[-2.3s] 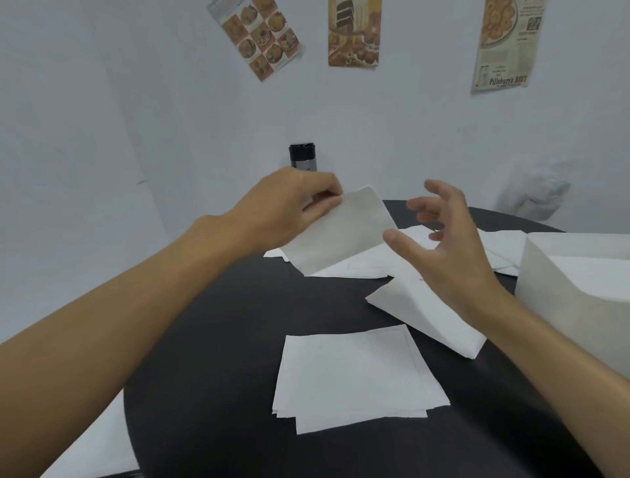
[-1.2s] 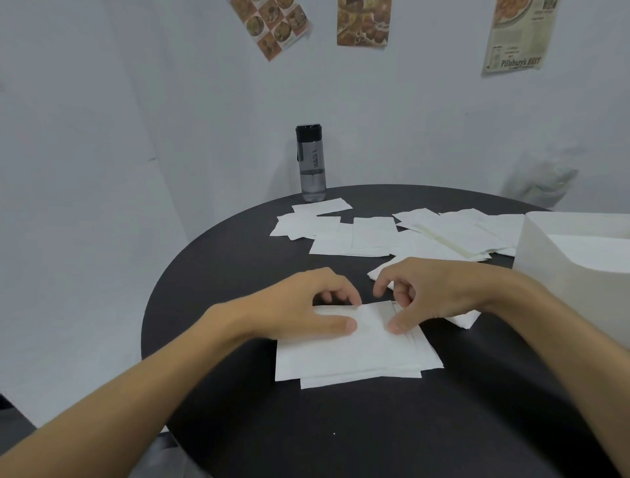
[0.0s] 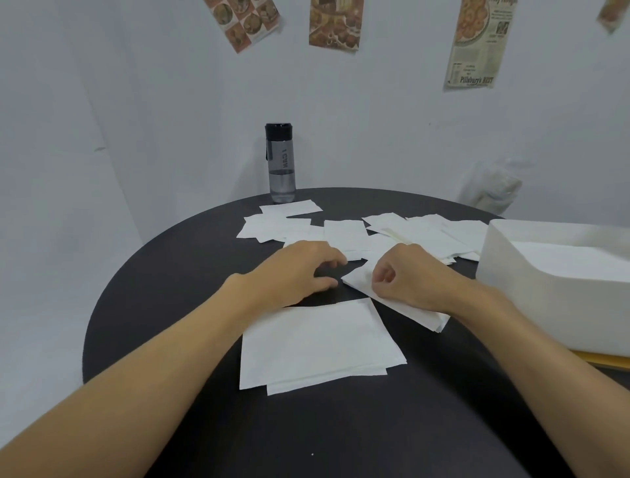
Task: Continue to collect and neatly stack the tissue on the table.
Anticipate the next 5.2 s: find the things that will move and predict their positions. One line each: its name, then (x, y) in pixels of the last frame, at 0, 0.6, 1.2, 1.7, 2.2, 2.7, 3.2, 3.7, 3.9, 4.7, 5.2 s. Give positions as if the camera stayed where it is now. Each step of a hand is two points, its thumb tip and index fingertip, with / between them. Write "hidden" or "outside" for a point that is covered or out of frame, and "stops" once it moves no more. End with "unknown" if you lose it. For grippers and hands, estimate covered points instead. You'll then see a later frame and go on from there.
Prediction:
white plastic tissue box: (559, 284) (559, 284) (559, 284) (559, 284) (559, 284) (559, 284) (559, 284) (559, 284) (559, 284) (559, 284) outside
yellow wooden box lid: (602, 360) (602, 360) (602, 360) (602, 360) (602, 360) (602, 360) (602, 360) (602, 360) (602, 360) (602, 360) (628, 370)
white tissue: (389, 294) (370, 254) (326, 306) (327, 340) (323, 330) (323, 330) (323, 330) hidden hidden hidden hidden
white tissue: hidden hidden hidden (427, 246) (408, 242) (365, 229) (302, 262) (316, 325) (320, 332) (314, 333) (314, 333)
left hand: (337, 279)/(344, 261) (344, 250)/(349, 253) (269, 260)/(280, 239) (304, 341)/(305, 319) (305, 330)/(310, 314) (304, 323)/(308, 310) (266, 232)/(248, 213) (282, 298)/(281, 271) (295, 324)/(295, 306) (589, 294)/(588, 243) (580, 332)/(546, 247)
right hand: (375, 283)/(374, 289) (358, 256)/(365, 254) (338, 298)/(332, 260) (355, 264)/(359, 262) (404, 250)/(420, 267) (387, 227)/(393, 252) (365, 211)/(337, 235) (345, 298)/(352, 300) (350, 326)/(347, 309) outside outside

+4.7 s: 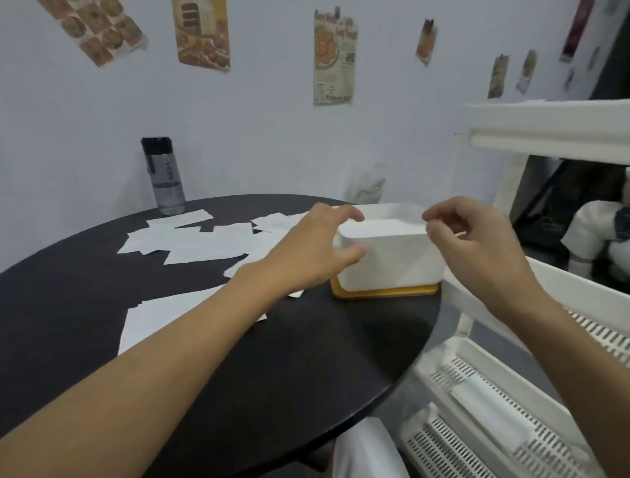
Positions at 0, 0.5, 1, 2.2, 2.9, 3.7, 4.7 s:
white plastic tissue box: (390, 246) (387, 247) (408, 254) (138, 224) outside (75, 267) (10, 283)
yellow wooden box lid: (386, 292) (396, 291) (409, 298) hidden outside (13, 337) (13, 337)
left hand: (366, 246)/(366, 214) (375, 274)/(352, 221) (396, 277)/(370, 225) (42, 227)/(57, 210) outside (41, 287)/(34, 266) outside
right hand: (431, 219)/(421, 216) (440, 233)/(432, 246) (454, 232)/(443, 247) (170, 212)/(191, 213) outside/(50, 259) (144, 283)/(150, 245) (30, 297)/(45, 242)

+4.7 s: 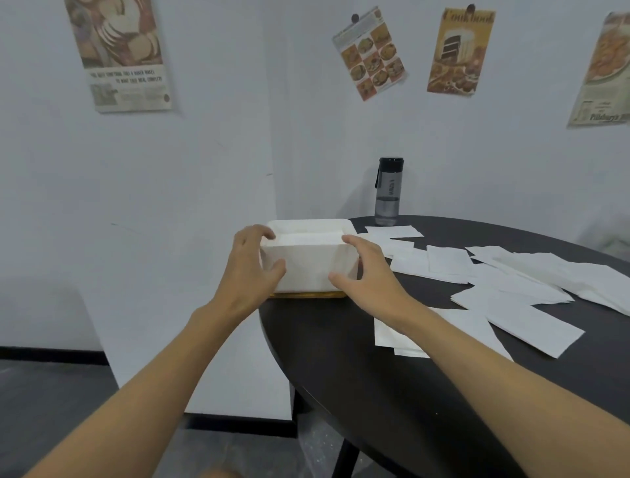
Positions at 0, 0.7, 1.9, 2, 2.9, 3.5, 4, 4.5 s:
white tissue: hidden (563, 279) (563, 276) (563, 276) (502, 274) (490, 303) (482, 341) (488, 341)
left hand: (281, 261)/(277, 241) (464, 358)/(470, 336) (512, 352)/(512, 330) (512, 353)/(511, 330) (445, 247)/(426, 232) (449, 281)/(448, 265) (456, 341)/(467, 322) (468, 340)/(474, 325)
right hand: (331, 272)/(342, 234) (485, 323)/(475, 327) (564, 290)/(575, 311) (563, 291)/(570, 309) (541, 264)/(533, 258) (504, 292)/(506, 276) (489, 341)/(489, 333) (592, 300)/(583, 302)

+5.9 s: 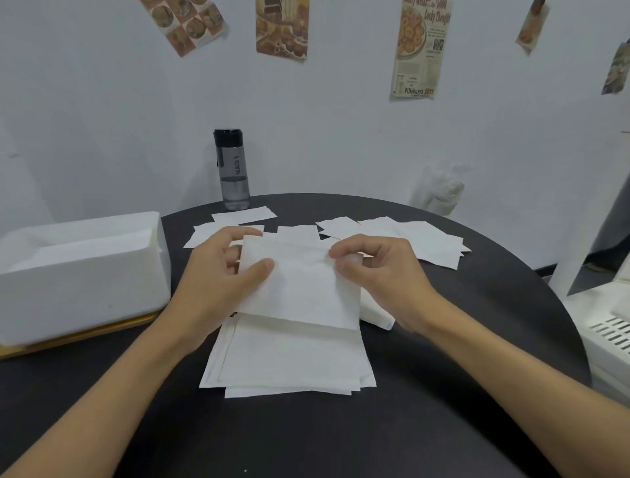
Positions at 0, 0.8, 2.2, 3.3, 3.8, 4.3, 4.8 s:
white tissue: (300, 282) (289, 345) (289, 345) hidden hidden hidden hidden
white tissue: hidden hidden (285, 256) (294, 342) (300, 343) stops
white tissue: hidden hidden hidden hidden (415, 230) (430, 240) (399, 207)
left hand: (270, 261)/(263, 232) (304, 342)/(308, 320) (263, 243)/(220, 203) (287, 320)/(294, 297) (299, 336)/(308, 317) (299, 334)/(310, 314) (298, 334)/(309, 312)
right hand: (339, 263)/(329, 262) (340, 275)/(339, 282) (357, 221)/(332, 236) (318, 323)/(324, 317) (405, 244)/(404, 241) (406, 252)/(416, 260) (399, 240)/(415, 222)

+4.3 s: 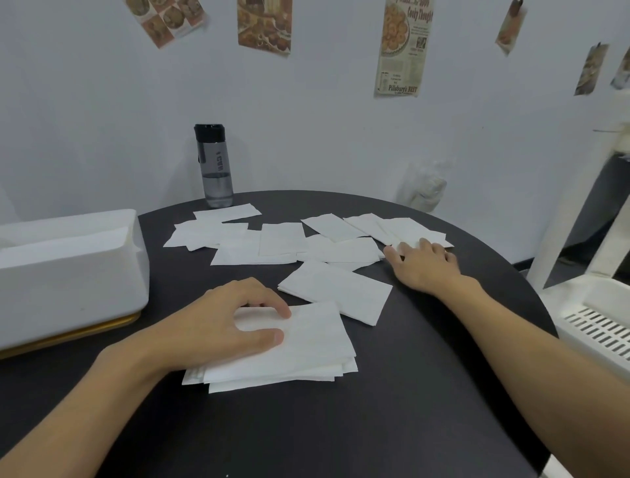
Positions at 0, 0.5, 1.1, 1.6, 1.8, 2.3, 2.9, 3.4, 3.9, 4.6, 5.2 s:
white tissue: (413, 237) (383, 204) (275, 276) (273, 326) (285, 341) (290, 325) stops
white tissue: hidden hidden hidden (332, 226) (332, 226) (332, 226) (332, 226) (327, 225) (329, 192) (305, 225) (272, 229)
left hand: (283, 334)/(294, 313) (283, 333)/(293, 311) (248, 253)/(223, 206) (251, 283)/(260, 274) (270, 340)/(276, 310) (291, 336)/(296, 304) (304, 276)/(303, 274) (303, 275)/(301, 277) (272, 227)/(270, 206) (268, 231)/(266, 212) (224, 212)/(248, 208)
right hand: (390, 248)/(400, 256) (383, 237)/(399, 218) (319, 252)/(306, 248) (313, 290)/(306, 292) (306, 308)/(298, 301) (338, 274)/(333, 285) (335, 242)/(342, 261) (337, 238)/(347, 253) (351, 191)/(342, 181) (352, 181)/(355, 170) (353, 180)/(324, 196)

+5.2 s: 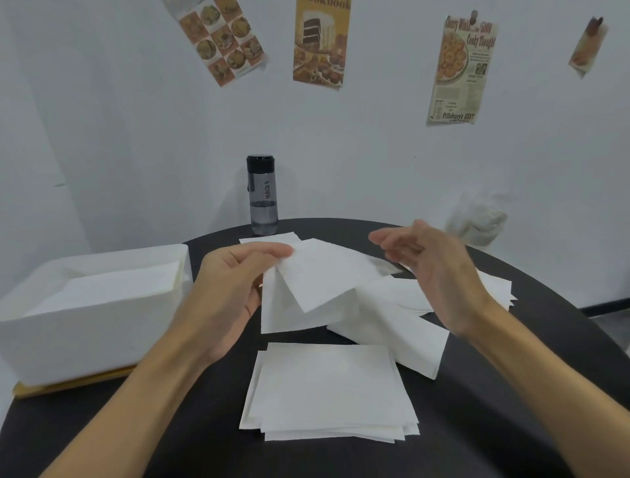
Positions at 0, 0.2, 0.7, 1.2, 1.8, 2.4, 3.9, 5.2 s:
white tissue: (320, 281) (331, 295) (338, 302) (335, 377) (333, 381) (333, 381) (333, 381) hidden
white tissue: hidden hidden hidden (373, 287) (365, 290) (358, 279) (320, 288) (336, 385)
left hand: (272, 258)/(296, 258) (283, 269)/(306, 267) (305, 269)/(290, 238) (324, 349)/(327, 331) (317, 363)/(335, 340) (324, 350)/(333, 327) (292, 253)/(313, 250) (324, 381)/(337, 350)
right hand: (411, 230)/(378, 246) (370, 258)/(355, 244) (367, 274)/(357, 262) (363, 346)/(356, 332) (361, 302)/(355, 301) (375, 253)/(355, 247) (382, 241)/(364, 245) (365, 342)/(363, 326)

